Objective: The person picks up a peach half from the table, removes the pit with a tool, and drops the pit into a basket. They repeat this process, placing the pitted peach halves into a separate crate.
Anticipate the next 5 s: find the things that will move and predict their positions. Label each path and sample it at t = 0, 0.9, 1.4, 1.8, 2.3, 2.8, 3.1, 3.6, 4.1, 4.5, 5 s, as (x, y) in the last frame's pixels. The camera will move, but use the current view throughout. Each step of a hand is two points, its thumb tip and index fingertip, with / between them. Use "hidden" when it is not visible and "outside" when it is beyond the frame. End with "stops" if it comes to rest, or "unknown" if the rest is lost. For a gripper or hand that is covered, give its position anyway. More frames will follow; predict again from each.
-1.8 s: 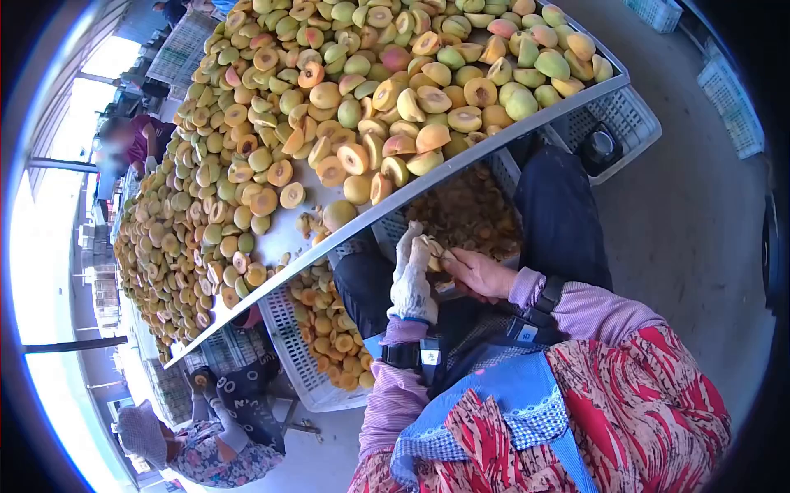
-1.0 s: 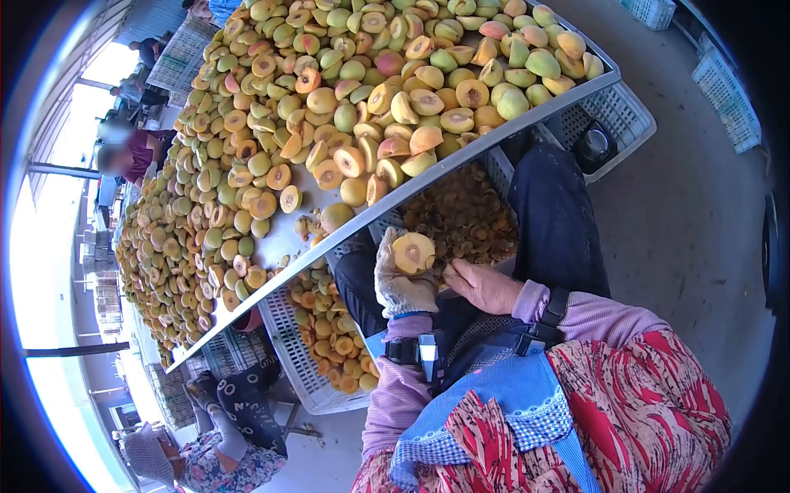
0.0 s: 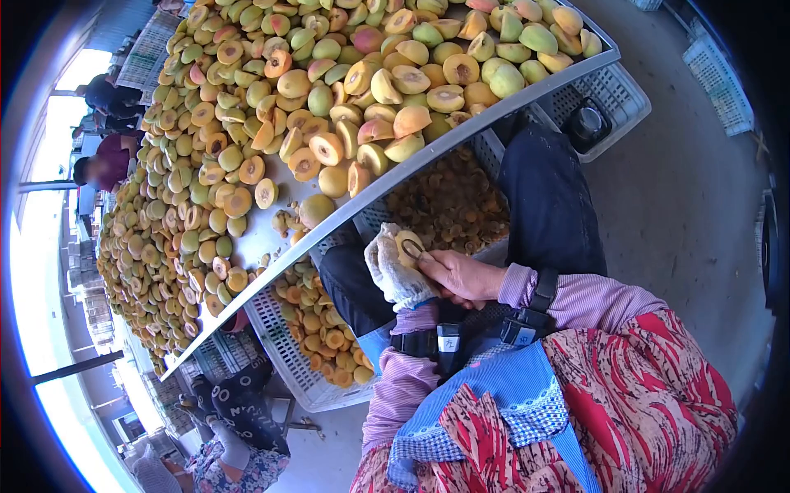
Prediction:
metal loop pitting tool: (417, 253) (422, 256) (433, 272) (461, 300) (435, 255) (454, 236) (445, 244) (433, 230) (407, 262) (411, 254) (425, 246)
pale yellow peach half: (409, 249) (412, 252) (424, 263) (422, 258) (420, 253) hidden hidden hidden hidden hidden hidden
large yellow-green peach half: (317, 211) (317, 211) (317, 211) (317, 211) (317, 211) (317, 211) (317, 211) (300, 209) (382, 251) (395, 245) (396, 237)
left hand: (382, 245)/(385, 234) (381, 236)/(392, 223) (398, 237)/(410, 235) (441, 256)/(438, 251) (395, 229)/(412, 229) (251, 300)/(248, 292) (277, 231)/(271, 226) (280, 192)/(282, 189) (334, 248)/(366, 227) (355, 232)/(383, 220) (363, 236)/(374, 221)
right hand: (423, 266)/(428, 283) (422, 269)/(427, 268) (432, 282)/(439, 285) (445, 289)/(465, 309) (438, 273)/(452, 257) (454, 239)/(460, 229) (446, 255)/(447, 236) (439, 242)/(443, 254) (420, 278)/(422, 269) (418, 269)/(425, 262) (431, 257)/(436, 251)

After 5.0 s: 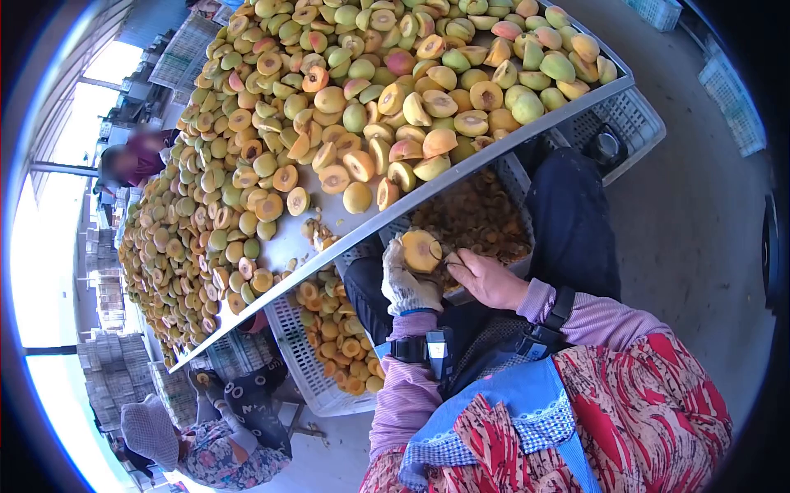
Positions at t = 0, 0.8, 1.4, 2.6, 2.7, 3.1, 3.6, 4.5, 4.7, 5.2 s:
large yellow-green peach half: (420, 250) (427, 254) (425, 256) (430, 262) (433, 264) (426, 250) (426, 246) (434, 253) stops
left hand: (390, 246)/(400, 234) (404, 241)/(408, 235) (393, 244)/(416, 231) (411, 235)/(425, 232) (415, 236)/(428, 235) (393, 238)/(416, 224) (401, 243)/(412, 229) (407, 242)/(419, 229) stops
right hand: (451, 269)/(456, 265) (438, 271)/(440, 279) (438, 273)/(444, 265) (447, 276)/(452, 266) (451, 276)/(458, 267) (449, 271)/(452, 263) (458, 266)/(459, 261) (446, 266)/(450, 267) (443, 271)/(443, 273) (442, 273)/(448, 274)

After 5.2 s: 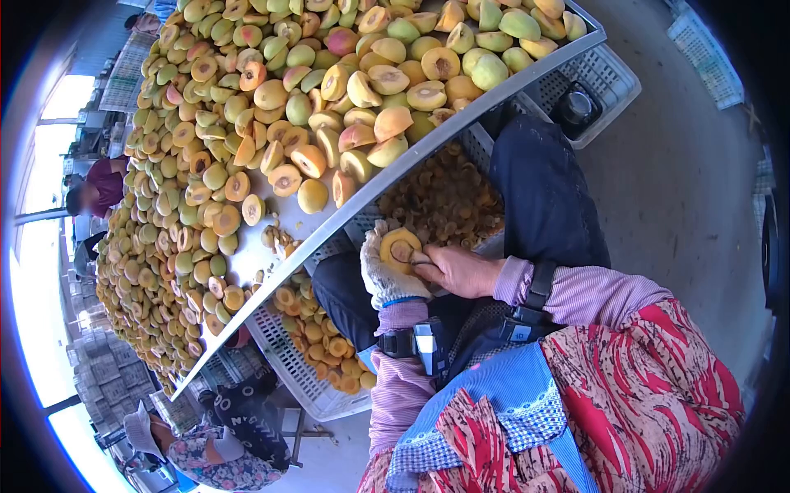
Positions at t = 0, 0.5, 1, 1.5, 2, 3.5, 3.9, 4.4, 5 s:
metal loop pitting tool: (411, 256) (408, 249) (418, 264) (425, 276) (431, 285) (437, 271) (431, 278) (429, 261) (432, 272)
large yellow-green peach half: (400, 250) (398, 246) (405, 254) (415, 265) (424, 276) (423, 262) (419, 250) (412, 251) (418, 255)
left hand: (367, 236)/(381, 224) (364, 239)/(376, 222) (374, 234)/(387, 225) (396, 242)/(410, 237) (414, 251)/(418, 249) (402, 241)/(414, 235) (398, 229)/(406, 225) (389, 227)/(403, 225) (392, 233)/(405, 228)
right hand: (414, 268)/(422, 266) (411, 263)/(419, 259) (419, 273)/(421, 273) (428, 288)/(445, 303) (433, 288)/(459, 300) (437, 285)/(439, 289) (430, 276)/(453, 296) (426, 274)/(443, 273) (421, 285)/(426, 283)

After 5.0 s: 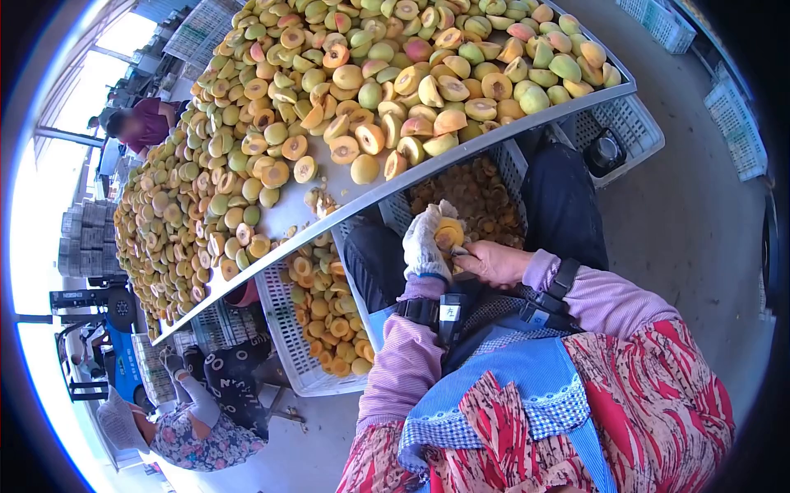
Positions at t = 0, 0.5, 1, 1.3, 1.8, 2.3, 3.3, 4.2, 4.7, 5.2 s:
metal loop pitting tool: (459, 250) (461, 244) (446, 205) (476, 214) (464, 215) (431, 234) (444, 244) (456, 220) (438, 216) (432, 224)
large yellow-green peach half: (449, 234) (433, 219) hidden hidden hidden hidden hidden hidden hidden hidden
round yellow peach half: (364, 169) (364, 169) (364, 169) (364, 169) (381, 193) (402, 226) (433, 232) hidden hidden hidden
orange peach half: (343, 149) (343, 149) (343, 149) (343, 149) (343, 149) (343, 149) (343, 149) (342, 149) (359, 191) (414, 229)
left hand: (432, 210)/(443, 209) (407, 199)/(425, 196) (277, 249)/(254, 251) (390, 194)/(382, 190) (344, 156)/(328, 154) (363, 214)/(399, 203) (415, 202)/(434, 205) (335, 151)/(311, 144) (357, 183)/(351, 175) (376, 219)/(405, 204)
right hand: (448, 257)/(450, 261) (461, 255)/(471, 243) (456, 217)/(467, 209) (468, 222)/(473, 214) (464, 227)/(464, 225) (436, 252)/(438, 246) (445, 240)/(465, 263) (460, 235)/(458, 237) (446, 232)/(447, 240) (437, 242)/(436, 249)

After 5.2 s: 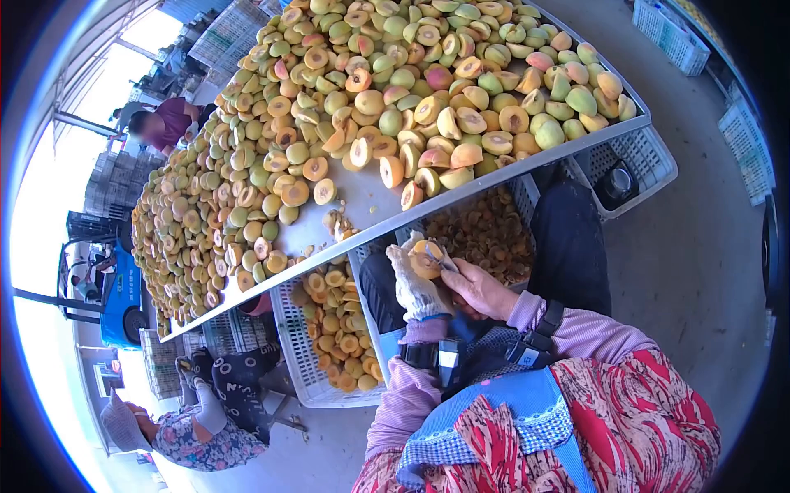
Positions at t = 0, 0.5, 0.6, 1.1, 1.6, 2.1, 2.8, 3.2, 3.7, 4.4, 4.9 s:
metal loop pitting tool: (442, 258) (443, 270) (440, 269) (447, 264) (462, 242) (464, 246) (455, 275) (448, 272) (454, 272) (467, 293) (461, 290)
orange peach half: (426, 259) (431, 263) (430, 262) (439, 258) hidden hidden (433, 267) (436, 267) (440, 267) (445, 276) (450, 283)
left hand: (389, 250)/(419, 236) (392, 253)/(425, 242) (390, 252)/(424, 242) (394, 245)/(430, 240) (448, 255)/(456, 246) (456, 267)/(459, 254) (386, 248)/(435, 242) (388, 248)/(438, 247) (401, 241)/(438, 244) (460, 261)/(456, 261) (438, 241)/(463, 253)
right hand: (446, 275)/(445, 281) (447, 284)/(450, 275) (445, 282)/(448, 275) (453, 283)/(457, 277) (461, 258)/(467, 277) (465, 270)/(466, 286) (460, 290)/(462, 278) (450, 290)/(449, 277) (453, 289)/(457, 289) (466, 307)/(479, 315) (469, 298)/(487, 317)

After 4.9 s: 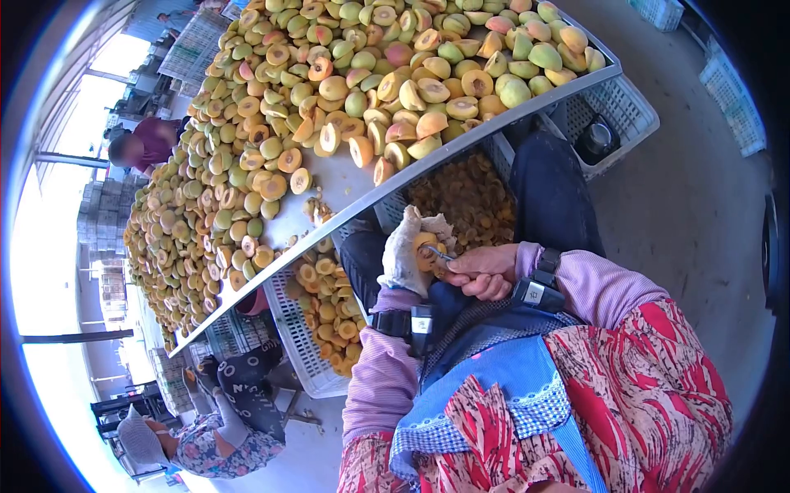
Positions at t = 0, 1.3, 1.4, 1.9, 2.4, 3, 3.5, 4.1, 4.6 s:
metal loop pitting tool: (438, 256) (430, 216) (430, 218) (423, 236) (424, 243) (437, 251) (452, 240) (444, 213) (428, 227)
small pale peach half: (300, 180) (315, 170) (328, 186) (406, 229) (413, 233) (433, 242) (439, 224) hidden hidden
orange-red peach half: (360, 152) (360, 152) (360, 152) (360, 152) (360, 152) (360, 152) (360, 152) (360, 139) (369, 211)
left hand: (408, 210)/(436, 220) (314, 165)/(313, 158) (317, 179)/(327, 168) (374, 220)/(396, 207) (384, 212)/(408, 210) (422, 215)/(432, 221) (409, 200)/(433, 198) (367, 135)/(348, 144) (341, 206)/(363, 194)
right hand: (447, 264)/(469, 281) (436, 229)/(432, 233) (434, 234)/(431, 236) (430, 249)/(435, 249) (428, 253)/(430, 255) (443, 253)/(465, 272) (464, 234)/(478, 264) (450, 228)/(451, 242) (440, 236)/(447, 258)

